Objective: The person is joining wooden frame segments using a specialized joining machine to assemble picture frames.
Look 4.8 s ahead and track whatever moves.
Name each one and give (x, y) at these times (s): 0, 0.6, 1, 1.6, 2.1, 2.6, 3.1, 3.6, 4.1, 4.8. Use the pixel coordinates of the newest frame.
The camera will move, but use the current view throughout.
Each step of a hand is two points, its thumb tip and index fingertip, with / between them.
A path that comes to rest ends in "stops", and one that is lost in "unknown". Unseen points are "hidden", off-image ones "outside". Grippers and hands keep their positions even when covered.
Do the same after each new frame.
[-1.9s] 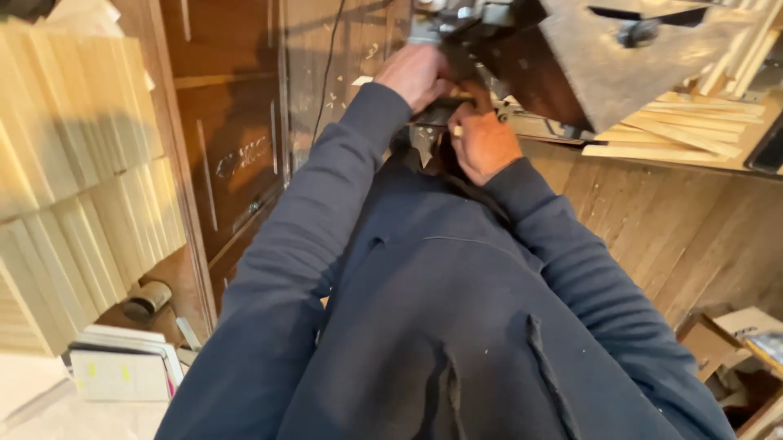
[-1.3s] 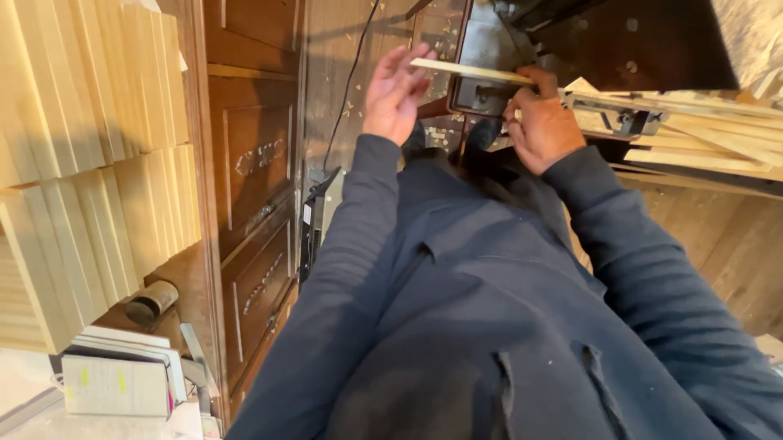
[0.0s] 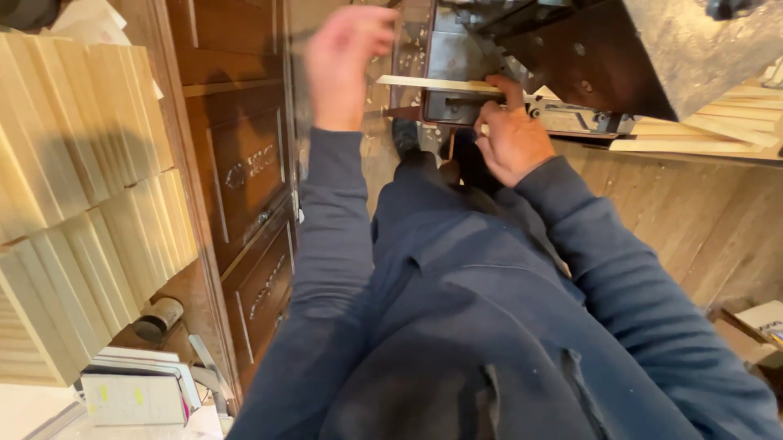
short mitered wooden strip: (440, 84) (460, 73) (461, 79) (464, 88) stops
small flat wooden shim: (485, 130) (491, 147) hidden hidden hidden hidden hidden hidden hidden hidden
left hand: (368, 22)/(385, 17) (482, 76)/(484, 69) (480, 81)/(481, 72) (478, 87)/(481, 81) (488, 89)/(488, 77) stops
right hand: (484, 141)/(483, 129) (487, 144)/(489, 120) (571, 176)/(561, 174) (677, 94)/(677, 81) (677, 103)/(660, 88) (678, 109)/(651, 98) (671, 106)/(648, 93) (670, 108)/(643, 102) (667, 110)/(637, 113) (667, 109)/(640, 104)

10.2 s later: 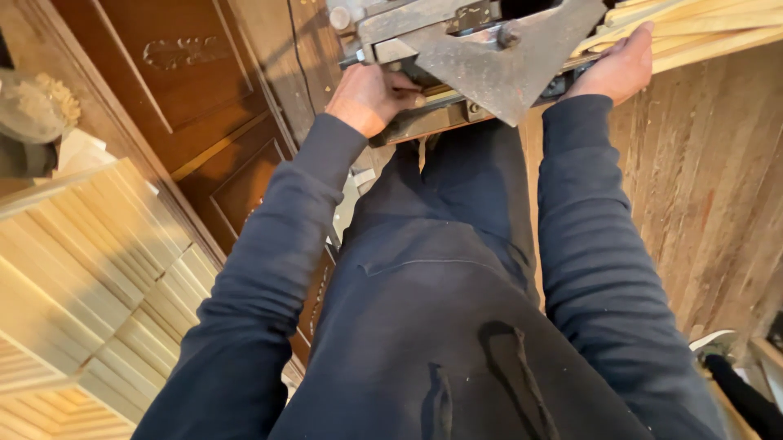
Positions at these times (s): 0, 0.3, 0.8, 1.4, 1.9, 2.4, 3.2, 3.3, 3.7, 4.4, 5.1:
short mitered wooden strip: (399, 101) (399, 104) (398, 106) (395, 105) (392, 106) (390, 109) (346, 134) (342, 134) (417, 182) (549, 188) (566, 149)
short mitered wooden strip: hidden hidden hidden hidden hidden hidden hidden hidden (430, 181) (561, 192) (576, 158)
left hand: (419, 101)/(414, 89) (417, 100)/(414, 88) (414, 101)/(411, 89) (413, 103)/(408, 89) (412, 103)/(408, 90) (412, 107)/(405, 95) (363, 127)/(359, 120) (361, 134)/(359, 125) (407, 168)/(425, 153) (550, 163)/(561, 164) (598, 152)/(606, 147)
right hand: (650, 28)/(621, 39) (648, 28)/(618, 40) (650, 28)/(621, 38) (647, 31)/(619, 41) (644, 30)/(616, 34) (635, 35)/(608, 43) (623, 27)/(602, 19) (620, 29)/(600, 20) (636, 101)/(611, 111) (588, 154)/(567, 154) (696, 103)/(662, 102)

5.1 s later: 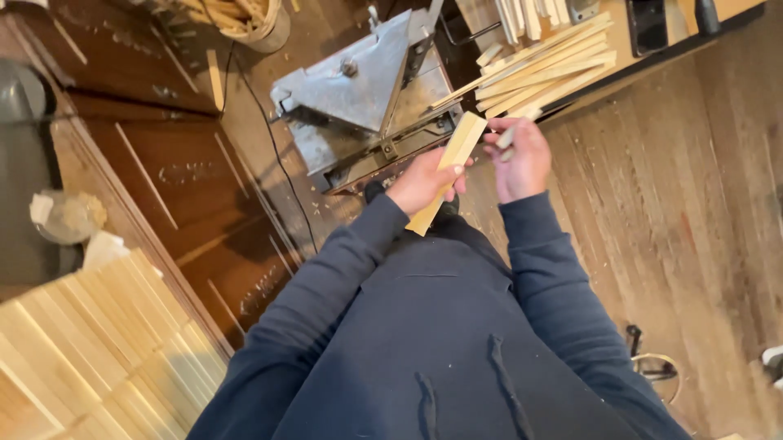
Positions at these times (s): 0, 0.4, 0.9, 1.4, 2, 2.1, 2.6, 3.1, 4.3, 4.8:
short mitered wooden strip: (442, 171) (442, 136) (458, 109) (461, 109) (464, 141) (458, 146) (434, 159) (430, 128) (433, 129) (425, 128)
short mitered wooden strip: (451, 176) (452, 141) outside outside hidden hidden hidden hidden hidden hidden
long thin wooden strip: (511, 64) (511, 64) (511, 64) (511, 64) (506, 56) (504, 60) (524, 103) (542, 82) (527, 70) (519, 70)
small flat wooden shim: (507, 138) (513, 92) (520, 42) outside (491, 49) (488, 56) (479, 93) (487, 88) (462, 86) (459, 85)
left hand: (462, 168)/(472, 165) (451, 126)/(461, 121) (456, 97)/(465, 96) (465, 100)/(470, 102) (475, 145)/(471, 137) (468, 149)/(465, 144) (431, 151)/(433, 127) (419, 123)/(417, 118) (399, 136)/(390, 132) (417, 128)/(418, 131)
right hand: (519, 123)/(498, 128) (458, 180)/(447, 180) (530, 24)/(524, 38) outside (482, 47)/(477, 30) (485, 55)/(480, 53) (462, 91)/(469, 89) (481, 95)/(466, 90) (453, 97)/(463, 102) (449, 98)/(459, 103)

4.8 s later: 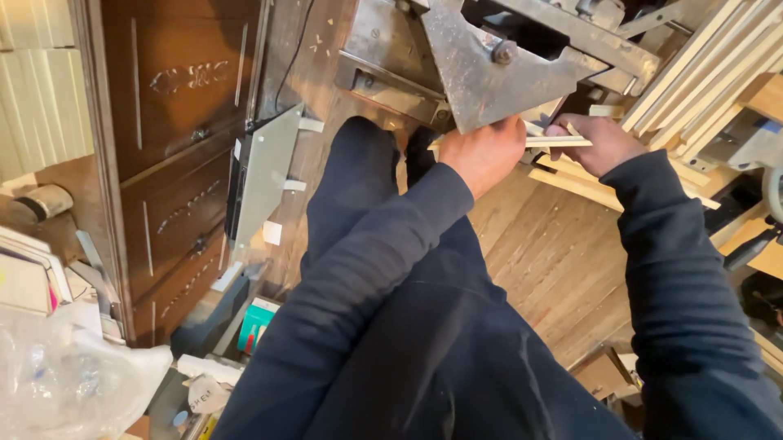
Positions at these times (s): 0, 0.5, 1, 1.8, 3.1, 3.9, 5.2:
short mitered wooden strip: (511, 143) (512, 143) (512, 142) (511, 144) (509, 141) (509, 138) (324, 106)
long thin wooden strip: (612, 161) (614, 162) (616, 163) (612, 163) (603, 158) (605, 159) (427, 193)
small flat wooden shim: (573, 131) (579, 132) (572, 129) (571, 133) hidden hidden (455, 186)
left hand: (506, 136)/(502, 137) (506, 135)/(502, 134) (508, 134)/(505, 131) (505, 137)/(500, 135) (513, 130)/(517, 123) (506, 129)/(501, 126) (361, 128)/(357, 121)
right hand: (553, 134)/(552, 143) (566, 147)/(562, 143) (552, 131)/(561, 149) (550, 125)/(559, 150) (541, 128)/(557, 151) (541, 122)/(557, 150) (440, 178)/(425, 210)

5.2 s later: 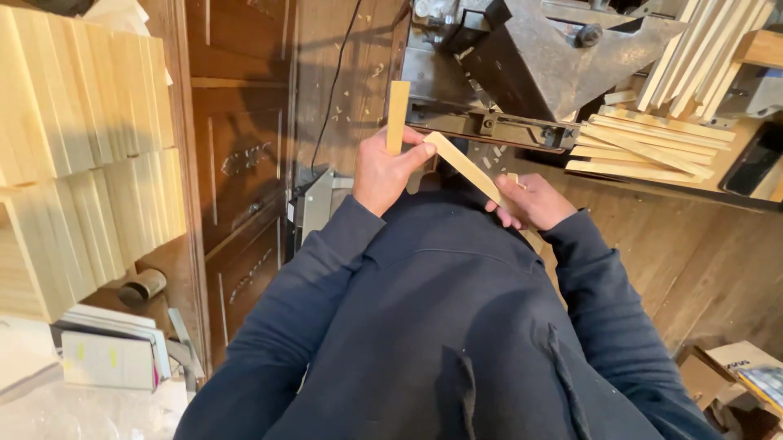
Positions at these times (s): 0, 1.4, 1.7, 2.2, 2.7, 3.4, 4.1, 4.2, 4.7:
short mitered wooden strip: (395, 137) (374, 118) (314, 99) (292, 108) (308, 92) (375, 150) (374, 153) (370, 156) (356, 162)
long thin wooden strip: (492, 192) (472, 167) (431, 138) (427, 136) (427, 157) (438, 161) (440, 162) (446, 170) (435, 167)
small flat wooden shim: (515, 180) (503, 161) (518, 158) (569, 159) (552, 168) (567, 154) (571, 154) (600, 149) (710, 190)
left hand: (430, 147)/(424, 143) (407, 130)/(412, 121) (340, 82)/(340, 80) (309, 84)/(315, 84) (320, 95)/(309, 83) (388, 160)/(393, 160) (385, 164)/(389, 165) (381, 166)/(388, 167) (371, 171)/(374, 173)
right hand: (501, 176)/(492, 209) (486, 162)/(484, 182) (503, 160)/(487, 177) (555, 155)/(534, 166) (540, 162)/(535, 161) (548, 154)/(541, 151) (551, 150)/(544, 151) (576, 139)/(565, 141) (719, 169)/(696, 153)

